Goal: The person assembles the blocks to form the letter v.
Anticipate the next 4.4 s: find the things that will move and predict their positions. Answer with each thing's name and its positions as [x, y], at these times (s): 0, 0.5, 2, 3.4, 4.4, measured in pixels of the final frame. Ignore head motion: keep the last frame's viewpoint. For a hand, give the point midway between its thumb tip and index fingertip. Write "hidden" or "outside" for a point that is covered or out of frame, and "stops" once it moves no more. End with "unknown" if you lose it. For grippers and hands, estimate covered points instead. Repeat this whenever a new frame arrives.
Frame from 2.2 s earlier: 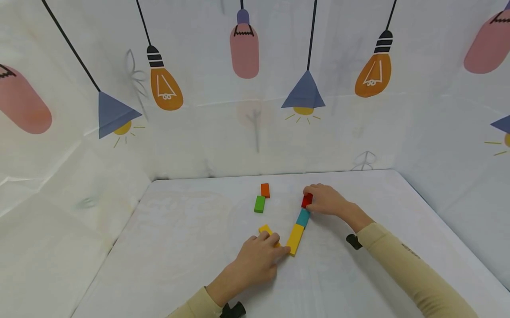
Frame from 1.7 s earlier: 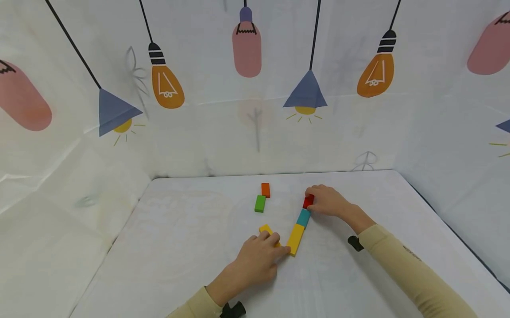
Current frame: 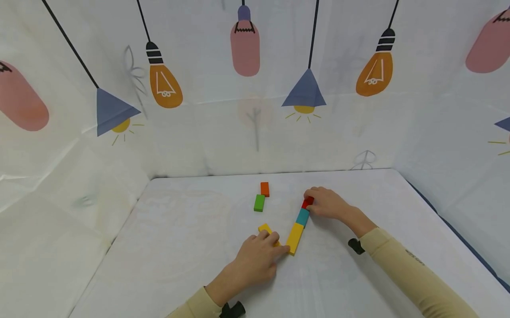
left hand: [283, 260] [283, 260] [283, 260] [283, 260] [283, 242]

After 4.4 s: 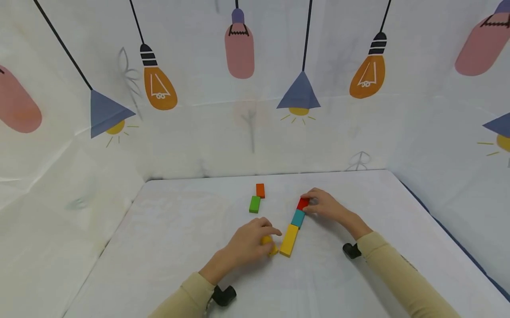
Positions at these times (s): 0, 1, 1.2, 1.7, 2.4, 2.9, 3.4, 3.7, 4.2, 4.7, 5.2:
left hand: [277, 243] [258, 211] [256, 208] [253, 204] [254, 207] [254, 210] [255, 211] [255, 212] [255, 212] [253, 216] [252, 218]

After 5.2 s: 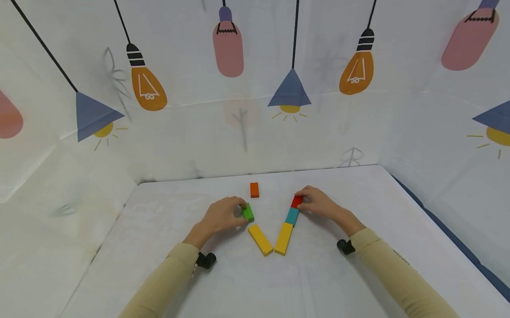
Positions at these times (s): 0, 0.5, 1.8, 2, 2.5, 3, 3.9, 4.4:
left hand: [247, 217] [245, 220] [245, 224] [245, 223] [246, 225] [247, 226] stops

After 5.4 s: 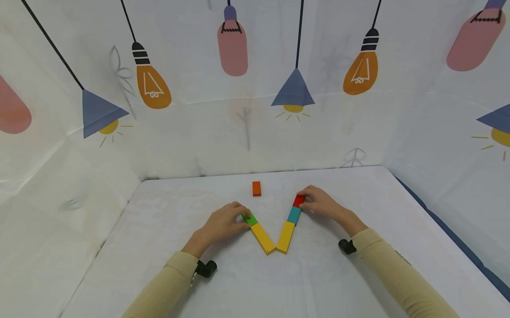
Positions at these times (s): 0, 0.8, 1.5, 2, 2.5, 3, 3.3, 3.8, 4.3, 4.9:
left hand: [250, 226] [250, 221] [246, 208] [252, 202] [252, 198] [253, 193] [255, 191] [255, 193] [255, 196] [254, 199]

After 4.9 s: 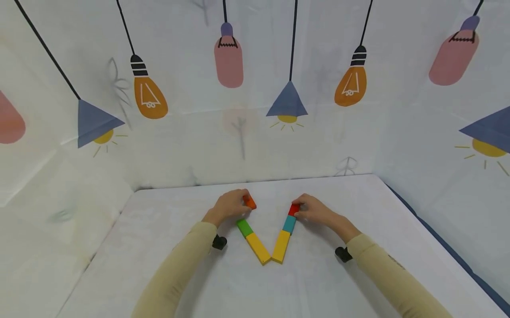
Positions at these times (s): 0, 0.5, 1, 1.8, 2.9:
orange block: [250, 202] [246, 203] [243, 203] [237, 209] [235, 213]
left hand: [249, 208] [245, 208] [243, 209] [237, 214] [235, 218]

